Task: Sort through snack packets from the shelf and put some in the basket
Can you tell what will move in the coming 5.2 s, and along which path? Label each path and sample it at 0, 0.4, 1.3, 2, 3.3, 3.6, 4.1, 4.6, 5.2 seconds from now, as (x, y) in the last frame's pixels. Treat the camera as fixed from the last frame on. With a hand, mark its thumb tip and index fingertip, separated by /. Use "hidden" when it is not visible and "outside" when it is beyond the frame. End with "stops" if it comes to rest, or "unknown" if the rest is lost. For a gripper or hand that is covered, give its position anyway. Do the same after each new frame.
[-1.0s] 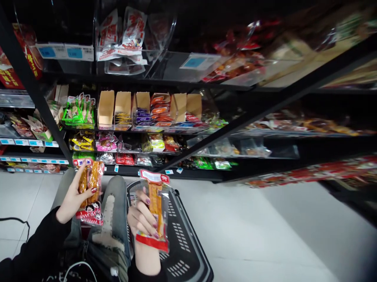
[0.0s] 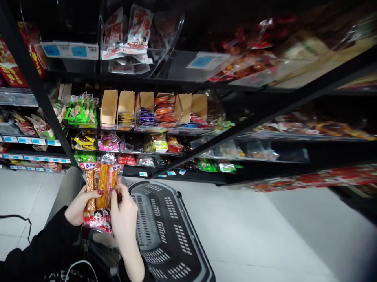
left hand: (102, 193)/(100, 184) (107, 196)/(105, 183) (99, 195)/(102, 185) (103, 196)/(103, 181) (99, 186)/(106, 183) (105, 193)/(107, 185) (93, 190)/(95, 180) (96, 199)/(103, 182) (103, 189)/(104, 193)
right hand: (115, 190)/(112, 183) (112, 192)/(114, 184) (134, 192)/(130, 194) (102, 194)/(103, 201) (106, 197)/(107, 192) (126, 191)/(121, 191) (125, 192)/(116, 198) (108, 194)/(97, 194) (108, 195)/(106, 199)

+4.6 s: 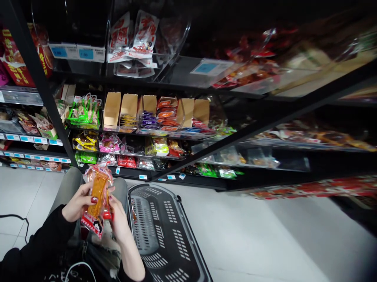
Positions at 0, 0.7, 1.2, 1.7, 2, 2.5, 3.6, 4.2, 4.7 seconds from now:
bunch of orange snack packets with red ends: (98, 197) (102, 196) (90, 193) (101, 201) (102, 201) (100, 199) (86, 201) (112, 209) (118, 202)
left hand: (98, 199)/(105, 183) (104, 189)/(105, 193) (92, 181)/(99, 180) (101, 192)/(103, 196) (103, 194)/(103, 200) (103, 194)/(105, 195) (92, 202)/(92, 192) (108, 211)/(107, 182) unknown
right hand: (109, 195)/(98, 194) (109, 195)/(107, 199) (128, 194)/(128, 200) unknown

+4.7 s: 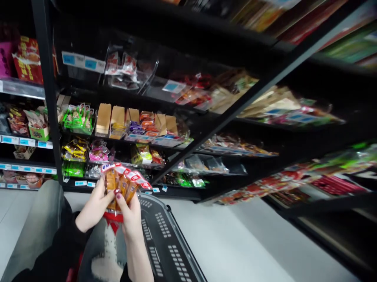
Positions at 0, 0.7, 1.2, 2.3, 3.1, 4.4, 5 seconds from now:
bunch of orange snack packets with red ends: (120, 190) (120, 202) (117, 201) (114, 194) (115, 199) (120, 199) (113, 199)
right hand: (117, 192)/(118, 182) (132, 192)/(122, 189) (121, 205)/(123, 206) (109, 212)/(109, 195) (127, 201)/(123, 201) (135, 201)/(129, 199) (155, 205)/(149, 209)

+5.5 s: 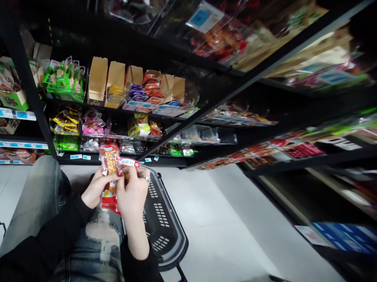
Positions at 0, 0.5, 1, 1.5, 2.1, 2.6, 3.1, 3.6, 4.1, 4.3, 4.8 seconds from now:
bunch of orange snack packets with red ends: (112, 175) (112, 178) (112, 175) (112, 170) (106, 169) (106, 166) (112, 169) (115, 177) (121, 179) (124, 177) (123, 176)
left hand: (120, 170)/(118, 163) (121, 176)/(119, 165) (115, 164)/(112, 163) (106, 157)/(108, 160) (110, 167)/(108, 156) (111, 168)/(112, 158) (118, 167)/(114, 160) (112, 173)/(119, 168) (120, 172)/(120, 158) (122, 169)/(122, 159) (117, 165)/(118, 159)
right hand: (124, 173)/(121, 173) (129, 179)/(135, 178) (111, 181)/(117, 177) (123, 182)/(122, 176) (129, 182)/(126, 180) unknown

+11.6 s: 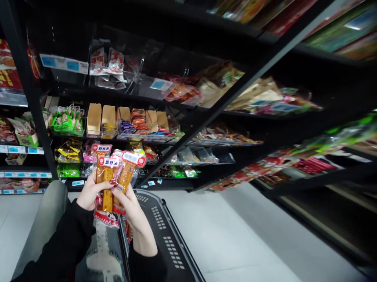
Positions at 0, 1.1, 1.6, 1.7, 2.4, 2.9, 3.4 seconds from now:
bunch of orange snack packets with red ends: (113, 182) (103, 193) (93, 193) (93, 195) (104, 201) (105, 205) (120, 214)
orange snack packet with red ends: (127, 177) (136, 198) (133, 200) (135, 198) (144, 207) (145, 205) (136, 192)
left hand: (115, 181)/(111, 172) (108, 191)/(106, 184) (92, 188)/(97, 182) (91, 189)/(95, 183) (100, 193)/(109, 188) (101, 203)/(109, 192) (116, 212)/(121, 204)
right hand: (112, 187)/(113, 175) (129, 203)/(129, 199) (135, 203)/(127, 194) (137, 204)/(129, 192) (144, 212)/(141, 205) (132, 204)/(145, 202) (132, 202)/(133, 196)

